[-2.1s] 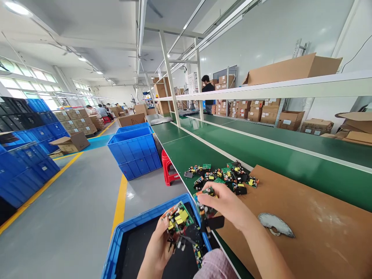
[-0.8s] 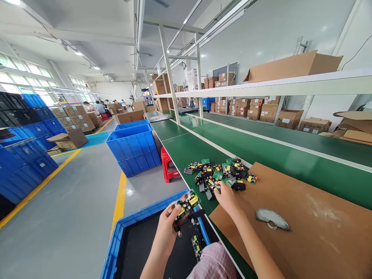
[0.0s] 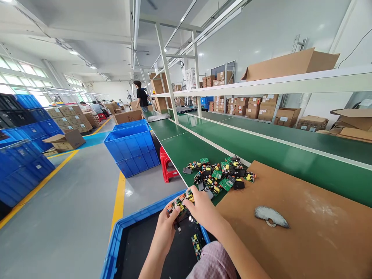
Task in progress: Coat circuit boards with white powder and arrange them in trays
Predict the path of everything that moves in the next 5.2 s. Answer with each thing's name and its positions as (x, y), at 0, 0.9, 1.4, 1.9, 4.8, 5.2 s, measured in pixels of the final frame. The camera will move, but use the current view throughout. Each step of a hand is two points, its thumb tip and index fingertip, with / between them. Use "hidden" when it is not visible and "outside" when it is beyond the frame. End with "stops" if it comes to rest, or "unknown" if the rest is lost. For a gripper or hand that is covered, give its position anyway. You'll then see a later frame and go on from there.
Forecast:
bunch of green circuit boards with black plugs: (181, 205) (182, 210) (195, 193) (201, 187) (207, 187) (207, 187)
row of circuit boards with black plugs: hidden hidden hidden hidden (206, 249) (193, 239)
left hand: (182, 204)/(182, 197) (176, 212)/(179, 206) (201, 192)/(200, 194) (206, 187)/(202, 188) (207, 235)/(205, 236) (193, 235)/(191, 235)
right hand: (187, 200)/(187, 196) (183, 206)/(187, 204) (220, 197)/(220, 194) (224, 203)/(226, 194) unknown

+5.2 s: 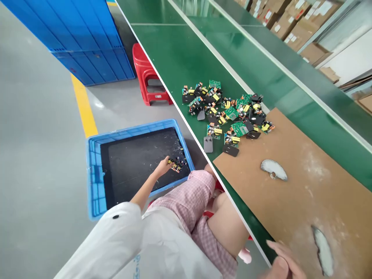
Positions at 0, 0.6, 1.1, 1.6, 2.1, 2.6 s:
row of circuit boards with black plugs: (175, 165) (220, 171) (218, 158) (196, 143) (193, 140) (197, 141)
left hand: (175, 163)/(173, 162) (203, 169)/(200, 161) (204, 152)/(201, 146) (190, 141)/(190, 138) (188, 139)/(191, 136) (194, 142)/(194, 140)
right hand: (272, 255)/(266, 237) (233, 189)/(230, 175) (237, 167)/(232, 162) (233, 120)/(224, 130) (199, 143)/(200, 134) (203, 145)/(206, 139)

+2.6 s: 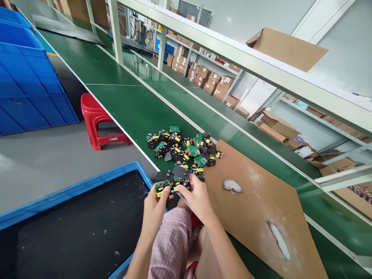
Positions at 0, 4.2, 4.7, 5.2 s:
black foam sheet: (78, 231) (116, 86) (119, 93) (119, 93)
left hand: (170, 186)/(169, 184) (142, 106)/(139, 108) unknown

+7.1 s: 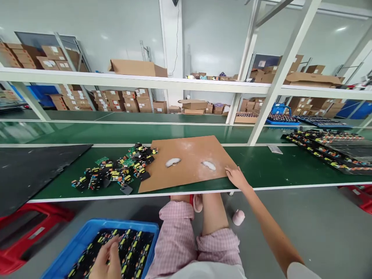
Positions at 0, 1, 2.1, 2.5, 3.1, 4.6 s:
curved scraper piece coated in white powder: (209, 165) (209, 165) (191, 140) (191, 140) (190, 142) (190, 151)
right hand: (228, 170)/(224, 168) (220, 171)/(222, 169) (192, 139)/(193, 136) (192, 141)/(192, 136) (193, 143)/(191, 138) (170, 154)/(173, 158)

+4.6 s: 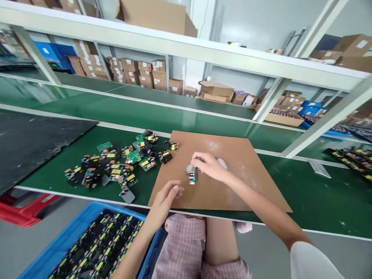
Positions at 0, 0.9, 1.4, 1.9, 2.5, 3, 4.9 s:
green circuit board with yellow transformer: (193, 174) (229, 157) (233, 154) (226, 157) (224, 156) (230, 156) (218, 160)
left hand: (178, 185)/(182, 186) (222, 157)/(221, 155) unknown
right hand: (191, 162)/(194, 167) (237, 159)/(235, 152) (229, 157)/(233, 151) (232, 152)/(226, 147) (224, 163)/(226, 151) (227, 160)/(228, 152) (220, 163)/(218, 153)

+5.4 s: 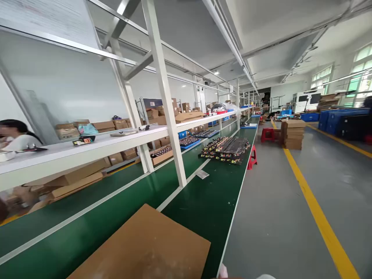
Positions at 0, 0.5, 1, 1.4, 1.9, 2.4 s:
green circuit board with yellow transformer: outside outside (157, 250) (154, 255) (147, 257) (143, 267)

